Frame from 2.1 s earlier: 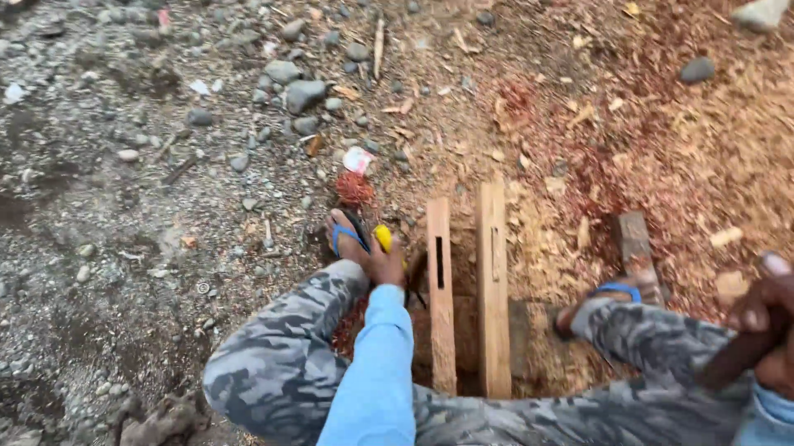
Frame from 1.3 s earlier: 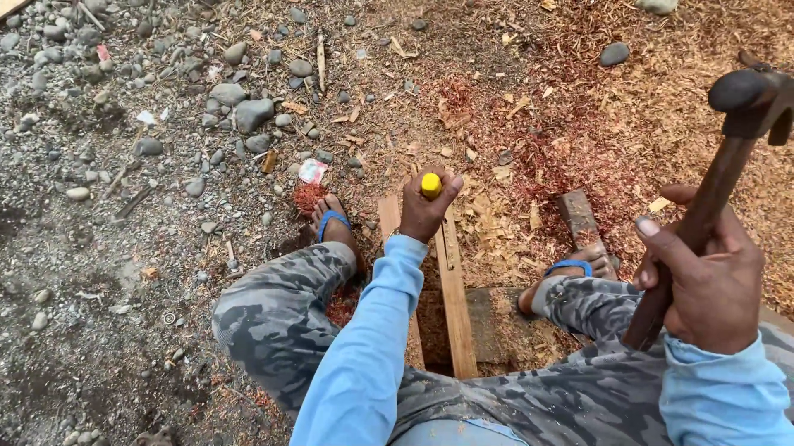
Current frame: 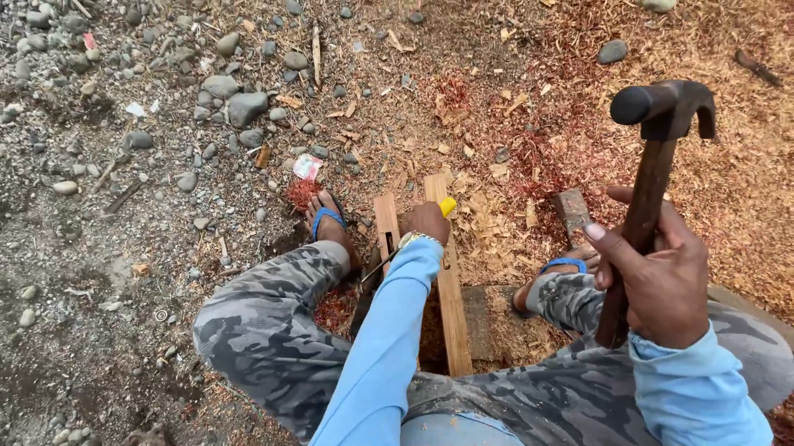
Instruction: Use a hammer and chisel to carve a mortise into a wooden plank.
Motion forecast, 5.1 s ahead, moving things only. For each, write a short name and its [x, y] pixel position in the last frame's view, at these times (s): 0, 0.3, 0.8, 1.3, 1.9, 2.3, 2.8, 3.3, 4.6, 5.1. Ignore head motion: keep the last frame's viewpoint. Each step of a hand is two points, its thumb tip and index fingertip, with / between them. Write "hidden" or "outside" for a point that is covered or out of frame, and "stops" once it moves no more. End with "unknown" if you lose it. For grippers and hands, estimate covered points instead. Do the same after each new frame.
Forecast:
claw hammer with dark wooden handle: [646, 198] [646, 199] [631, 202] [647, 196] [628, 203] [559, 195] [541, 200] [554, 190] [664, 230] [586, 228]
yellow-handled chisel: [422, 229] [421, 235] [421, 238] [463, 312] [427, 226] [419, 213] [445, 228] [431, 216] [443, 207] [462, 215]
left hand: [444, 221]/[433, 216] [441, 236]/[424, 238] [443, 238]/[429, 238] [494, 323]/[484, 312] [456, 214]/[448, 194] [458, 195]/[449, 200] [470, 197]/[463, 203] [460, 196]/[454, 188] [474, 191]/[465, 185] [500, 209]/[483, 205]
right hand: [593, 234]/[609, 195] [590, 235]/[607, 196] [583, 233]/[599, 197] [593, 232]/[609, 192] [583, 221]/[597, 182] [530, 208]/[543, 184] [536, 193]/[512, 192] [541, 215]/[547, 181] [631, 243]/[639, 217] [566, 258]/[592, 217]

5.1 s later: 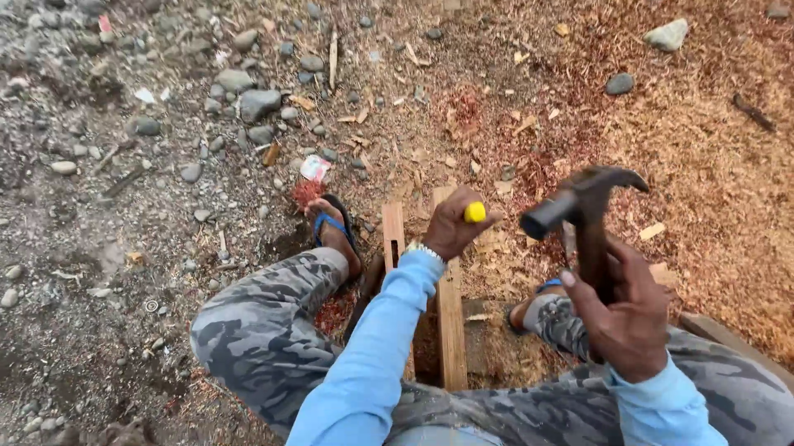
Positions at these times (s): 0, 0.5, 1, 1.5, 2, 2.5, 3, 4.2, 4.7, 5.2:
claw hammer with dark wooden handle: [592, 250] [508, 235] [512, 245] [652, 249] [665, 251] [677, 246] [680, 259] [660, 262] [672, 286] [642, 273]
yellow-handled chisel: [463, 227] [465, 221] [464, 252] [455, 180] [463, 179] [455, 173] [451, 176] [454, 249] [453, 215] [460, 232]
left hand: [502, 223]/[485, 218] [497, 209]/[484, 191] [493, 244]/[483, 237] [480, 152]/[469, 159] [479, 142]/[471, 159] [469, 141]/[463, 159] [466, 139]/[460, 165] [483, 238]/[467, 255] [474, 197]/[465, 214] [490, 226]/[479, 224]
right hand: [570, 279]/[598, 239] [512, 274]/[527, 223] [518, 279]/[530, 226] [617, 270]/[655, 228] [632, 257]/[661, 224] [643, 256]/[671, 214] [647, 267]/[673, 225] [627, 278]/[656, 236] [638, 294]/[673, 256] [612, 287]/[635, 265]

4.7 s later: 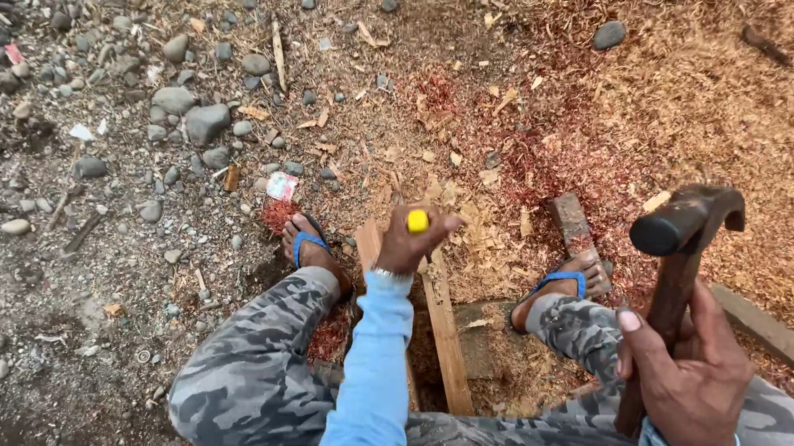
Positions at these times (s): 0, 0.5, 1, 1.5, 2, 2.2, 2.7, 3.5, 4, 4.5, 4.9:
claw hammer with dark wooden handle: [667, 304] [633, 289] [576, 327] [518, 291] [557, 335] [482, 280] [491, 283] [706, 335] [703, 324] [682, 299] [696, 312]
yellow-handled chisel: [421, 232] [429, 252] [453, 268] [448, 250] [448, 249] [450, 262] [453, 297] [423, 206] [418, 210] [415, 214] [444, 283]
left hand: [441, 210]/[434, 227] [460, 243]/[450, 239] [494, 266]/[466, 261] [480, 251]/[471, 241] [477, 251]/[470, 238] [480, 249]/[470, 243] [480, 290]/[471, 284] [454, 177]/[444, 190] [411, 177]/[406, 169] [424, 195]/[428, 190] [456, 277]/[441, 246]
right hand: [629, 314]/[667, 267] [599, 308]/[624, 279] [538, 338]/[563, 327] [498, 322]/[517, 316] [507, 337]/[533, 323] [487, 308]/[505, 296] [493, 316]/[509, 301] [650, 310]/[671, 297] [649, 301]/[660, 294] [632, 295]/[638, 280] [642, 302]/[655, 291]

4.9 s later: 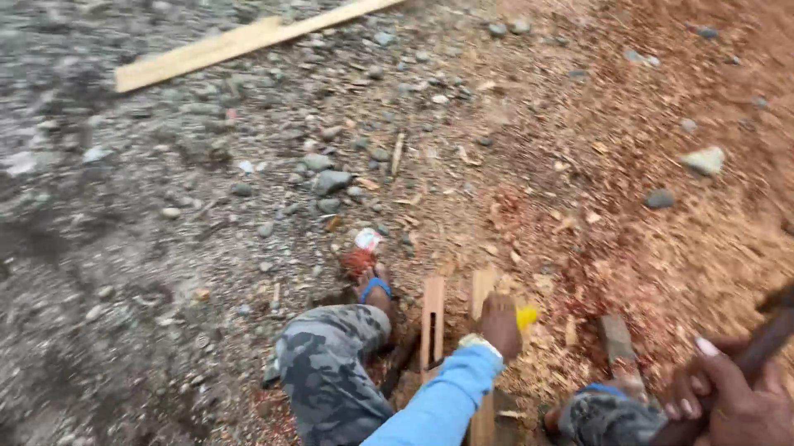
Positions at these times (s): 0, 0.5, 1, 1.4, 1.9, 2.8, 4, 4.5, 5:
claw hammer with dark wooden handle: [748, 365] [710, 331] [715, 349] [703, 348] [705, 356] [689, 363] [536, 252] [531, 260] [570, 186]
yellow-handled chisel: [502, 332] [462, 357] [482, 365] [474, 299] [500, 272] [508, 303] [501, 288] [500, 294] [499, 284]
left hand: [515, 329]/[506, 298] [487, 359]/[487, 336] [517, 362]/[509, 361] [498, 277]/[487, 274] [517, 253]/[515, 250] [538, 285]/[526, 295] [521, 265]/[515, 273] [522, 276]/[515, 285] [518, 266]/[511, 270]
right hand: [698, 351]/[710, 343] [677, 328]/[679, 319] [680, 334]/[686, 325] [677, 341]/[680, 316] [680, 351]/[700, 328] [666, 360]/[680, 338] [563, 254]/[536, 227] [551, 267]/[530, 247] [581, 209]/[569, 177]

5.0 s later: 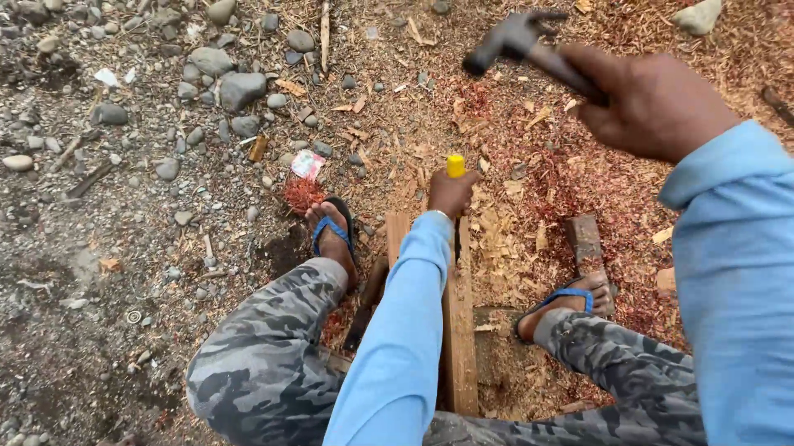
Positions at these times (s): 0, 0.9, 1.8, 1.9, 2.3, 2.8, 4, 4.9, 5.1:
claw hammer with dark wooden handle: [568, 74] [507, 161] [597, 99] [612, 72] [515, 159] [530, 109] [524, 132] [609, 213] [656, 221]
yellow-handled chisel: [457, 198] [468, 250] [467, 215] [466, 213] [463, 217] [463, 211] [465, 221] [465, 256] [486, 267]
left hand: [479, 175]/[471, 180] [498, 238]/[486, 246] [495, 179]/[484, 192] [493, 180]/[483, 193] [488, 186]/[480, 192] [485, 185]/[476, 194] [487, 194]/[477, 198] [492, 222]/[480, 240] [519, 252]/[504, 263]
right hand: [580, 110]/[567, 58] [538, 186]/[511, 154] [599, 142]/[597, 80] [603, 121]/[609, 54] [549, 163]/[516, 137] [545, 147]/[527, 131] [537, 165]/[523, 137] [613, 247]/[622, 183] [648, 238]/[682, 181]

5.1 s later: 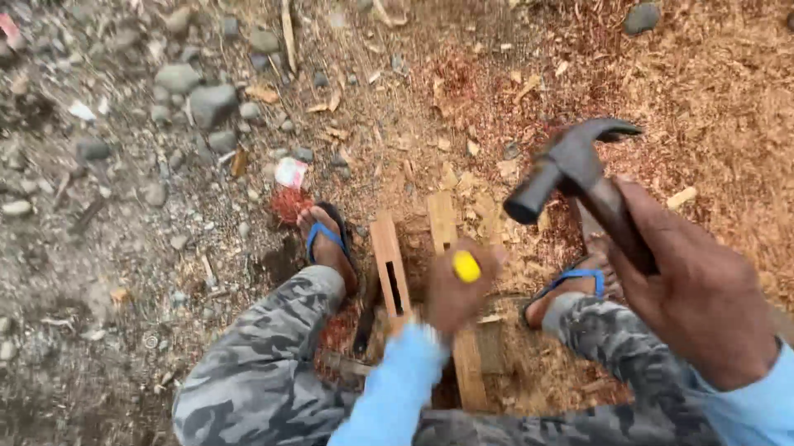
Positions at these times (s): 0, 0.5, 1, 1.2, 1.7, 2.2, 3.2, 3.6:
claw hammer with dark wooden handle: [608, 208] outside [711, 263] [665, 233] [641, 88] [548, 83] [591, 227] [747, 275]
yellow-handled chisel: [460, 266] [430, 243] [441, 228] [442, 216] [462, 207] [459, 211] [463, 300] [438, 268]
left hand: [492, 248]/[478, 260] [451, 211]/[441, 232] [461, 188]/[450, 205] [468, 182]/[456, 193] [490, 173]/[480, 183] [481, 181]/[473, 192] [500, 297]/[484, 309] [463, 271]/[446, 245]
right hand: [605, 226]/[626, 164] [720, 280]/outside [657, 275]/[727, 223] [626, 256]/[673, 192] [597, 121]/[628, 62] [541, 140]/[533, 96] [594, 266]/[589, 203] [693, 293]/[762, 241]

